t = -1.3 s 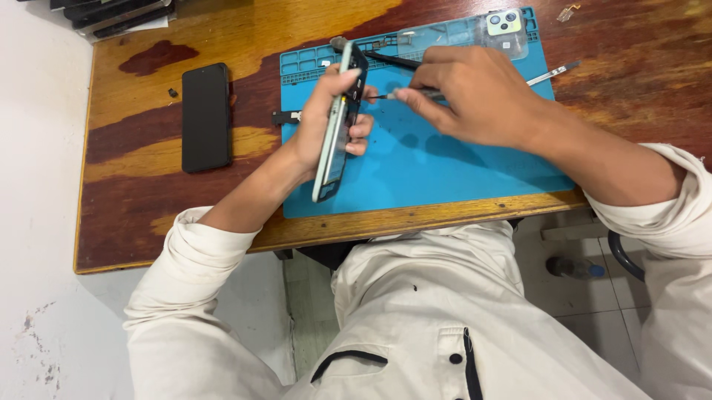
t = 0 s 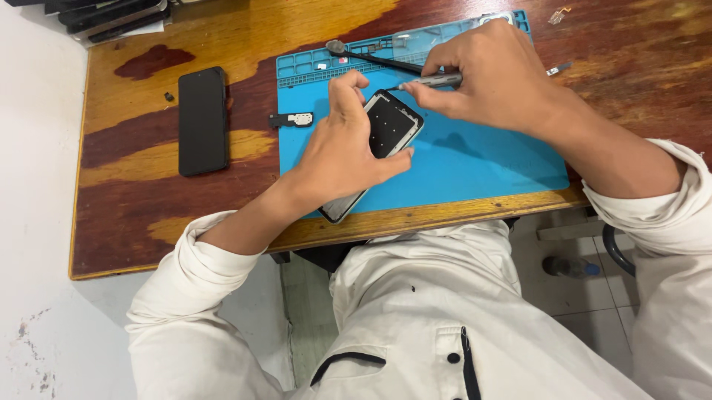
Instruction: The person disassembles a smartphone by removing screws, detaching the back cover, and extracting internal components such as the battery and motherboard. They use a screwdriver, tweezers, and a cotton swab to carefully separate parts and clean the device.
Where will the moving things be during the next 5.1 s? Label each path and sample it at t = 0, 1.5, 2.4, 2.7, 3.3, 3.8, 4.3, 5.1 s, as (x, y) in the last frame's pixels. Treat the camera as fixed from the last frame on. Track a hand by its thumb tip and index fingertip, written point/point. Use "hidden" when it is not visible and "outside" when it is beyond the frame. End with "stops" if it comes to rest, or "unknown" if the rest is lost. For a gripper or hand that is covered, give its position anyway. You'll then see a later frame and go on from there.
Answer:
opened mint-green smartphone: (370, 150) (318, 115) (224, 85) (198, 78) (212, 62) (231, 58) (237, 67) (230, 70)
silver precision screwdriver: (432, 81) (435, 42) (420, 48) (356, 96) (299, 100) (350, 76) (416, 81) (464, 81)
small black phone speaker module: (291, 120) (291, 120) (291, 120) (291, 120) (312, 113) (325, 108) (385, 110) (445, 113)
left hand: (408, 156)/(358, 85) (325, 72)/(352, 74) (155, 36)/(232, 40) (82, 13)/(174, 20) outside/(189, 11) outside/(216, 7) outside/(224, 11) (178, 16)/outside
right hand: (416, 93)/(432, 76) (427, 43)/(438, 37) (423, 45)/(438, 53) (340, 125)/(350, 103) (282, 124)/(277, 102) (338, 92)/(328, 90) (409, 102)/(405, 96) (468, 102)/(451, 97)

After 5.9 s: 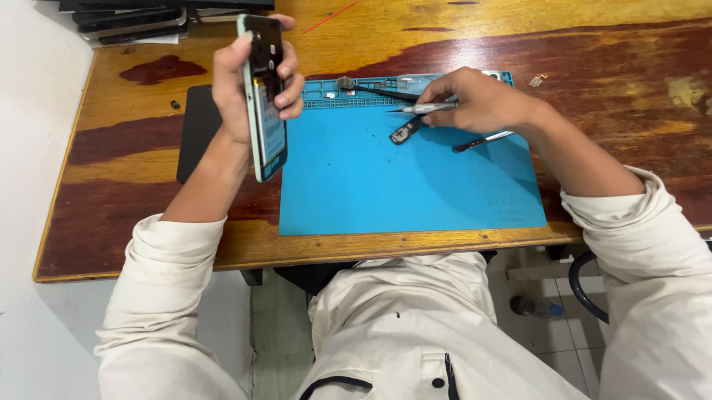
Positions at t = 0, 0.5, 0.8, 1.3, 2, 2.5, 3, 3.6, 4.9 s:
opened mint-green smartphone: (264, 98) (287, 107) (288, 106) (289, 106) (274, 95) (271, 87) (295, 103) (294, 110) (320, 137)
silver precision screwdriver: (431, 108) (410, 104) (404, 120) (400, 107) (376, 104) (357, 47) (383, 68) (405, 124) (391, 114)
small black phone speaker module: (407, 130) (385, 121) (379, 142) (370, 126) (347, 122) (326, 73) (342, 100) stops
left hand: (241, 39)/(291, 29) (270, 45)/(315, 56) (274, 45)/(308, 63) (279, 43)/(308, 65) (252, 32)/(285, 48) (240, 27)/(275, 35) (259, 46)/(308, 28) (262, 55)/(329, 35) (305, 74)/(360, 75)
right hand: (423, 125)/(412, 113) (396, 116)/(395, 106) (392, 138)/(382, 123) (377, 119)/(375, 114) (359, 116)/(350, 102) (322, 51)/(316, 42) (353, 71)/(357, 54) (386, 140)/(401, 123) (386, 126)/(391, 113)

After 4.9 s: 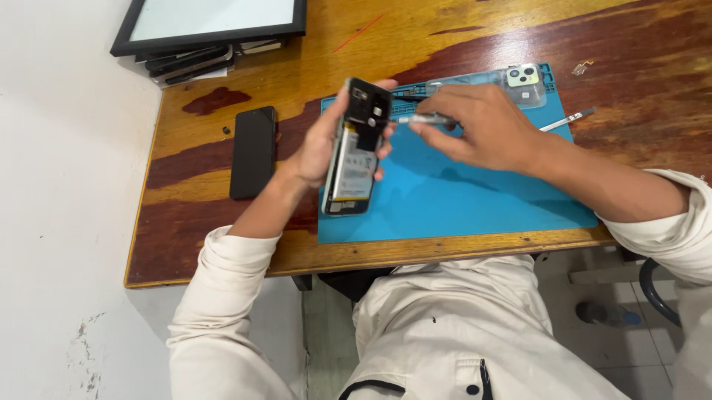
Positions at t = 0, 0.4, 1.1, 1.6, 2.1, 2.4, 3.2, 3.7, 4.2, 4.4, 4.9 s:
opened mint-green smartphone: (356, 147) (359, 150) (356, 153) (358, 157) (360, 156) (361, 155) (360, 152) (329, 115) (333, 108) stops
silver precision screwdriver: (425, 119) (422, 130) (421, 139) (413, 143) (421, 139) (422, 138) (435, 132) (403, 112) (399, 108) (398, 106) (394, 102)
left hand: (339, 89)/(393, 83) (346, 89)/(402, 89) (346, 100)/(392, 91) (355, 108)/(397, 106) (358, 101)/(400, 105) (359, 101)/(401, 105) (362, 99)/(392, 101) (312, 61)/(336, 62) (317, 56)/(341, 63) (320, 58)/(344, 63) (325, 57)/(344, 58)
right hand: (421, 131)/(425, 118) (416, 140)/(416, 125) (411, 151)/(417, 137) (413, 150)/(417, 144) (410, 149)/(409, 110) (411, 145)/(406, 107) (421, 139)/(430, 127) (397, 119)/(374, 96) (390, 135)/(365, 121) (398, 136)/(365, 122) (377, 113)/(369, 91)

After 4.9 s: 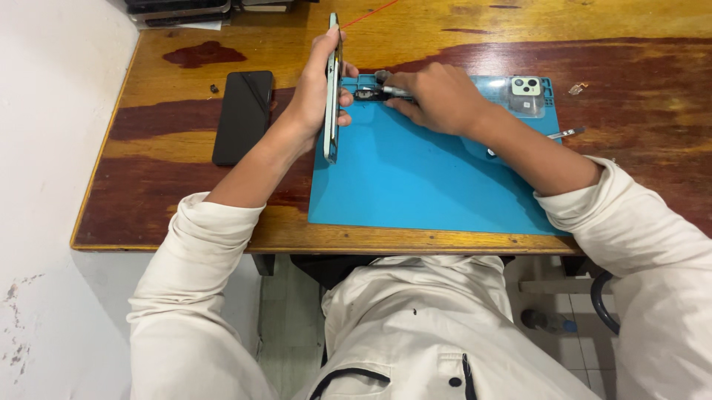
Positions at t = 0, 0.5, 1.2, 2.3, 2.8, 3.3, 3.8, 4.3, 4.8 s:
opened mint-green smartphone: (333, 88) (335, 93) (346, 121) (338, 127) (339, 127) (343, 127) (362, 124) (366, 125) (384, 130)
silver precision screwdriver: (396, 91) (397, 107) (551, 38) (559, 98) (549, 120) (564, 116) stops
left hand: (330, 32)/(346, 38) (335, 37)/(348, 44) (348, 105)/(377, 70) (343, 104)/(369, 85) (343, 105)/(368, 87) (347, 104)/(373, 86) (329, 60)/(399, 94) (353, 69)/(395, 84) (399, 120)/(399, 109)
right hand: (375, 100)/(369, 76) (378, 112)/(373, 97) (505, 37)/(534, 43) (514, 74)/(537, 59) (522, 89)/(530, 93) (504, 66)/(509, 62) (460, 111)/(466, 109) (490, 157)/(492, 137) (490, 153)/(487, 141)

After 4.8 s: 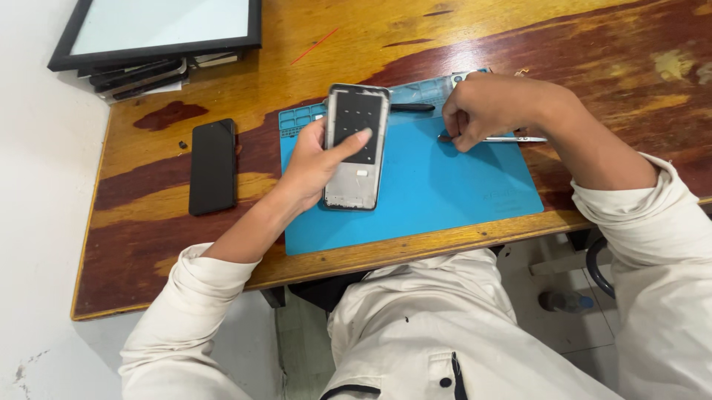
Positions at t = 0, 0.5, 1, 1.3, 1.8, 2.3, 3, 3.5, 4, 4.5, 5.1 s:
opened mint-green smartphone: (356, 147) (350, 154) (363, 142) (360, 142) (361, 146) (366, 144) (367, 144) (371, 138) (342, 108) (332, 96) (347, 88)
flat metal pry tool: (496, 139) (451, 119) (396, 130) (387, 134) (389, 131) (392, 126) (394, 122) (392, 121) (354, 91) (349, 79) (359, 61)
left hand: (367, 135)/(367, 125) (356, 139)/(373, 116) (344, 117)/(339, 93) (336, 110)/(367, 126) (342, 114)/(369, 123) (346, 111)/(379, 127) (346, 110)/(380, 125) (351, 107)/(375, 118) (311, 83)/(345, 87) (302, 68)/(338, 76) (317, 58)/(354, 63)
right hand: (464, 148)/(460, 137) (437, 129)/(435, 120) (400, 134)/(392, 138) (393, 139)/(381, 143) (391, 139)/(383, 143) (395, 133)/(389, 141) (395, 130)/(387, 137) (394, 126)/(376, 119) (375, 188)/(357, 76) (376, 180)/(359, 86) (371, 168)/(355, 50)

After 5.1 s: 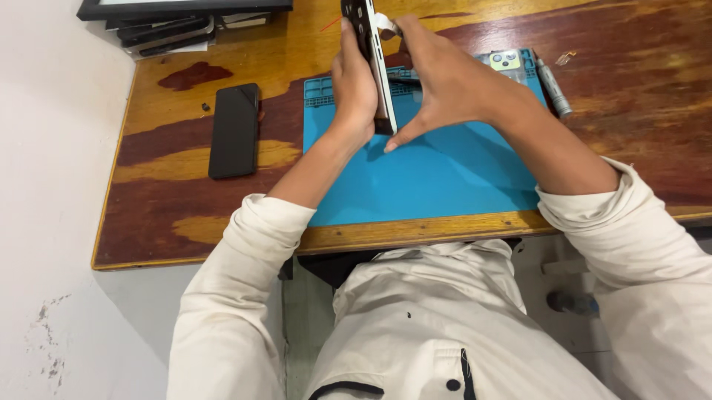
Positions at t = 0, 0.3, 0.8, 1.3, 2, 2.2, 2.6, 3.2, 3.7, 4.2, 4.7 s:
opened mint-green smartphone: (374, 62) (369, 57) (354, 60) (363, 55) (352, 55) (351, 57) (351, 56) (338, 36) (355, 59) (375, 94) (387, 103)
flat metal pry tool: (394, 30) (390, 42) (375, 89) (394, 83) (396, 117) (396, 120) (393, 118) (393, 93) (441, 24) (442, 46) (439, 41)
left hand: (346, 27)/(384, 36) (344, 16)/(381, 38) (317, 21)/(351, 47) (321, 16)/(364, 53) (310, 25)/(348, 57) (309, 25)/(349, 51) (314, 37)/(355, 60) (301, 17)/(338, 28) (351, 33)/(362, 32) (355, 28)/(388, 74) (371, 38)/(396, 85)
right hand: (391, 148)/(387, 20) (377, 143)/(396, 64) (358, 137)/(379, 98) (375, 139)/(401, 105) (369, 128)/(396, 132) (367, 128)/(392, 129) (365, 126)/(377, 116) (359, 111)/(394, 105) (426, 23)/(433, 34) (399, 56)/(389, 4) (404, 49)/(389, 21)

